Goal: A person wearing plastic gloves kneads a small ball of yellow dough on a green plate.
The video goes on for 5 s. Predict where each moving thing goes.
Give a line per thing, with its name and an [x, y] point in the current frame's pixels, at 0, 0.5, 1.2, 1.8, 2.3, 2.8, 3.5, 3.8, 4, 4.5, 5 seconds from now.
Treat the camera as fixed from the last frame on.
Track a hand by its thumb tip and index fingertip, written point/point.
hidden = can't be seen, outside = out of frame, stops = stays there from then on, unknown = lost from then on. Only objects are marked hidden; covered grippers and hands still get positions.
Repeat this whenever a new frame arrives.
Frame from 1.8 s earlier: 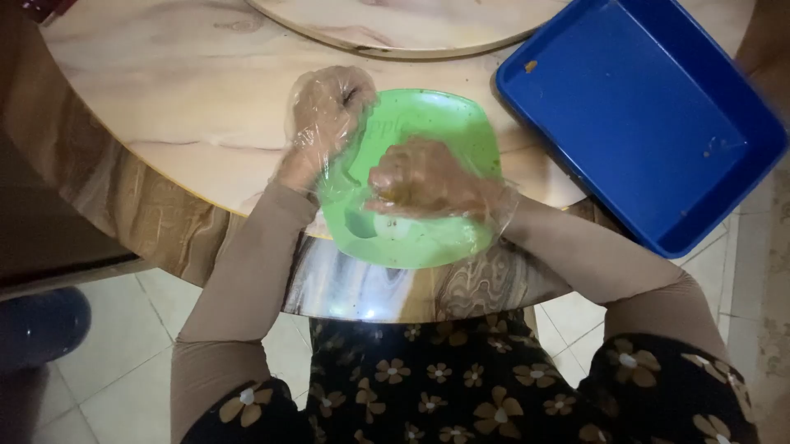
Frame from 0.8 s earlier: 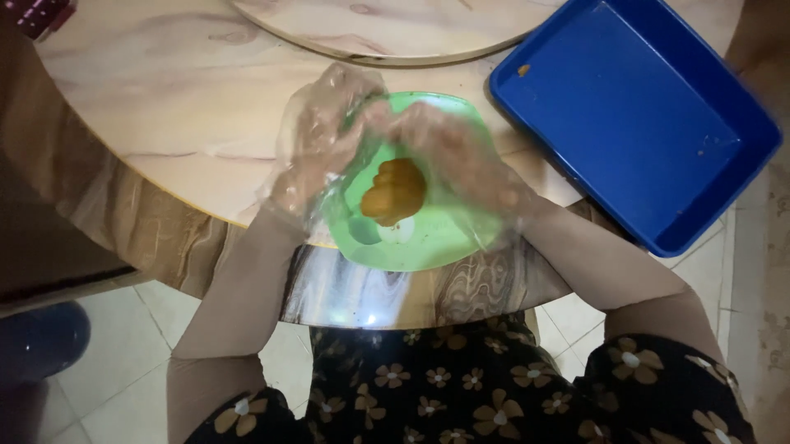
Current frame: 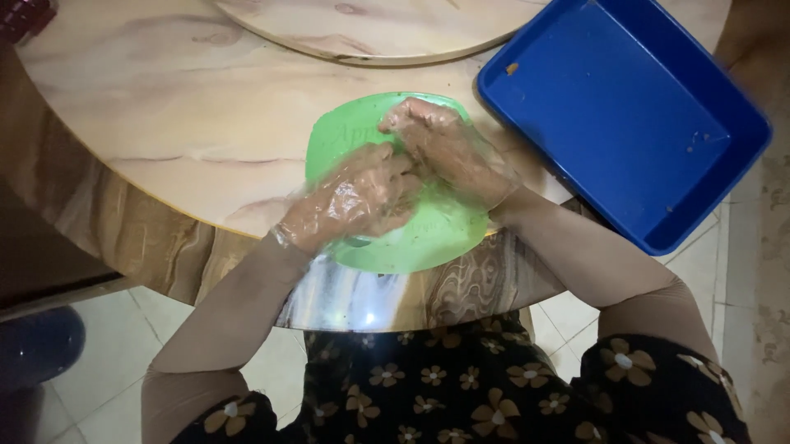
ball of yellow dough: [393, 191] [394, 184] [380, 175] [398, 203] [388, 187] [382, 167] [407, 181] stops
left hand: [417, 223]/[402, 194] [419, 190]/[395, 187] [420, 188]/[404, 166] [427, 217]/[413, 196] [421, 179]/[405, 195] [405, 146]/[390, 169] [421, 214]/[436, 159] [405, 155]/[427, 141] [433, 153]/[409, 187] [418, 192]/[424, 161] [429, 195]/[446, 171]
right hand: [386, 118]/[382, 133] [384, 126]/[376, 137] [398, 114]/[388, 125] [420, 101]/[413, 114] [412, 113]/[405, 121] [419, 101]/[406, 113] [412, 95]/[393, 110] [407, 92]/[398, 110] [414, 94]/[397, 113] [414, 97]/[395, 111] [432, 84]/[409, 87]

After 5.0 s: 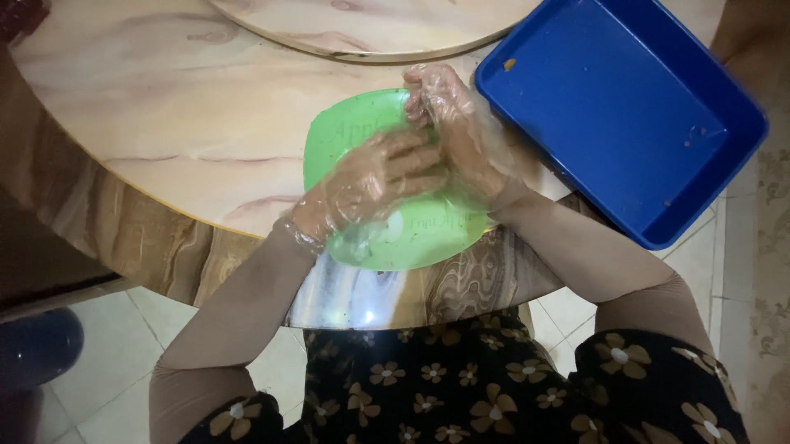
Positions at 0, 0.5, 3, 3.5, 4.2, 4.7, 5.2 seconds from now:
ball of yellow dough: [401, 176] [401, 169] [401, 193] [416, 182] [402, 181] [407, 167] [405, 171]
left hand: [427, 192]/[444, 167] [424, 173]/[420, 167] [431, 161]/[428, 171] [431, 210]/[437, 170] [433, 175]/[397, 186] [430, 185]/[437, 138] [425, 205]/[414, 167]
right hand: [428, 80]/[405, 84] [428, 82]/[405, 77] [425, 113]/[402, 76] [433, 79]/[402, 80] [439, 94]/[412, 80] [414, 151]/[408, 80] [405, 111]/[398, 89]

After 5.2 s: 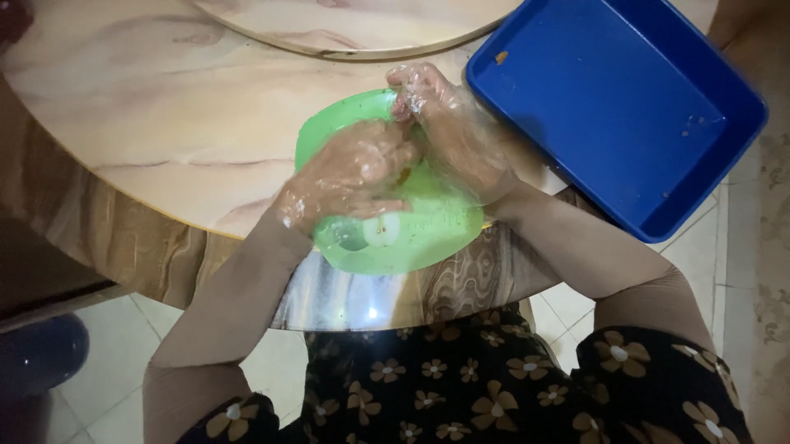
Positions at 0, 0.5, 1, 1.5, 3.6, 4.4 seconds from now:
ball of yellow dough: [397, 170] [397, 172] [384, 188] hidden [390, 174] [390, 174]
left hand: [418, 205]/[406, 166] [407, 166]/[389, 171] [423, 183]/[401, 193] [416, 230]/[416, 180] [386, 76]/[365, 49] [381, 111]/[395, 125]
right hand: [393, 111]/[386, 88] [414, 81]/[386, 87] [407, 118]/[384, 84] [451, 90]/[394, 75] [357, 228]/[359, 220] [364, 258]/[340, 239]

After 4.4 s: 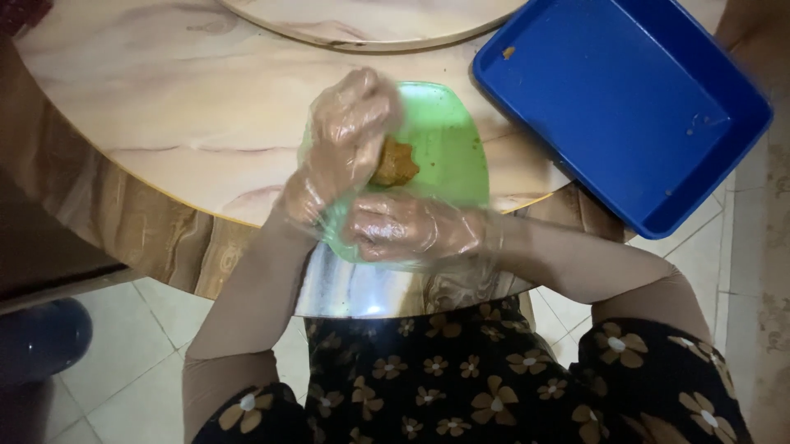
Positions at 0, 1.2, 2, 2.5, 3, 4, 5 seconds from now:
ball of yellow dough: [394, 163] [397, 182] [389, 166] [385, 157] [372, 158] [402, 179] hidden
left hand: [389, 99]/[403, 112] [408, 158]/[410, 175] [429, 180]/[381, 171] [359, 164]/[363, 164] [402, 127]/[374, 157] [420, 177]/[409, 168] [412, 186]/[405, 165]
right hand: [368, 246]/[344, 227] [422, 66]/[400, 82] [422, 70]/[398, 75] [417, 70]/[396, 76] [414, 72]/[394, 81] stops

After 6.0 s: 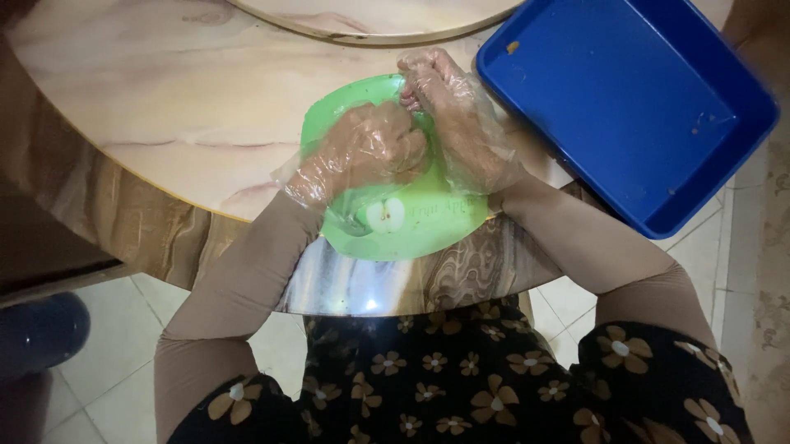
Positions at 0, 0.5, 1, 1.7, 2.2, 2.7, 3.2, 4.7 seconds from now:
ball of yellow dough: [401, 158] hidden hidden [416, 155] [405, 146] [373, 152] [384, 128] [404, 132]
left hand: [388, 119]/[375, 139] [433, 162]/[407, 159] [431, 196]/[439, 140] [445, 142]/[403, 151] [384, 100]/[391, 85] [294, 112]/[312, 84] [309, 66]/[349, 62] [282, 56]/[302, 52]
right hand: [416, 64]/[398, 76] [417, 62]/[401, 79] [405, 61]/[406, 77] [408, 74]/[395, 76] [426, 61]/[409, 71] [352, 187]/[342, 142] [347, 147]/[353, 139] [367, 157]/[376, 146]

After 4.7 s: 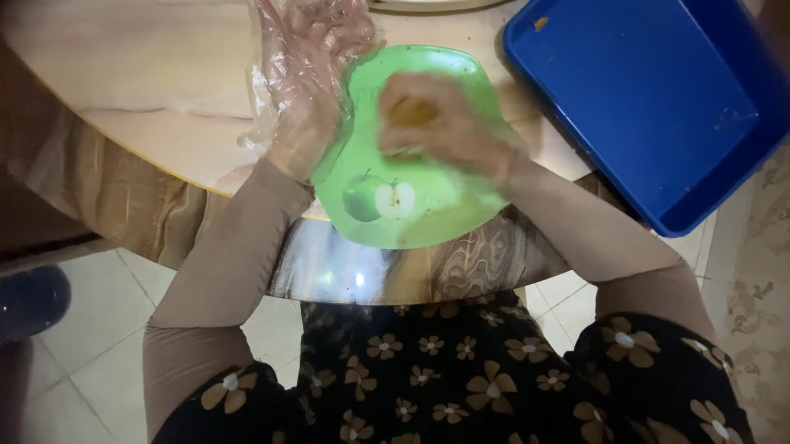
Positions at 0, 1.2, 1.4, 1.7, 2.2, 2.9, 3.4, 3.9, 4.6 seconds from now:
ball of yellow dough: [413, 113] [395, 145] [408, 139] [409, 157] [370, 146] [381, 125] [398, 171] [394, 148] [408, 151]
left hand: [279, 18]/[302, 14] [270, 2]/[328, 4] [268, 0]/[336, 4] outside/[323, 10] outside/[329, 4] outside stops
right hand: [373, 141]/[383, 130] [359, 165]/[380, 154] [419, 114]/[398, 114] [390, 145]/[369, 128] [361, 188]/[320, 127] [376, 189]/[361, 104] [362, 202]/[352, 147] [376, 144]/[370, 138] [367, 192]/[346, 142]

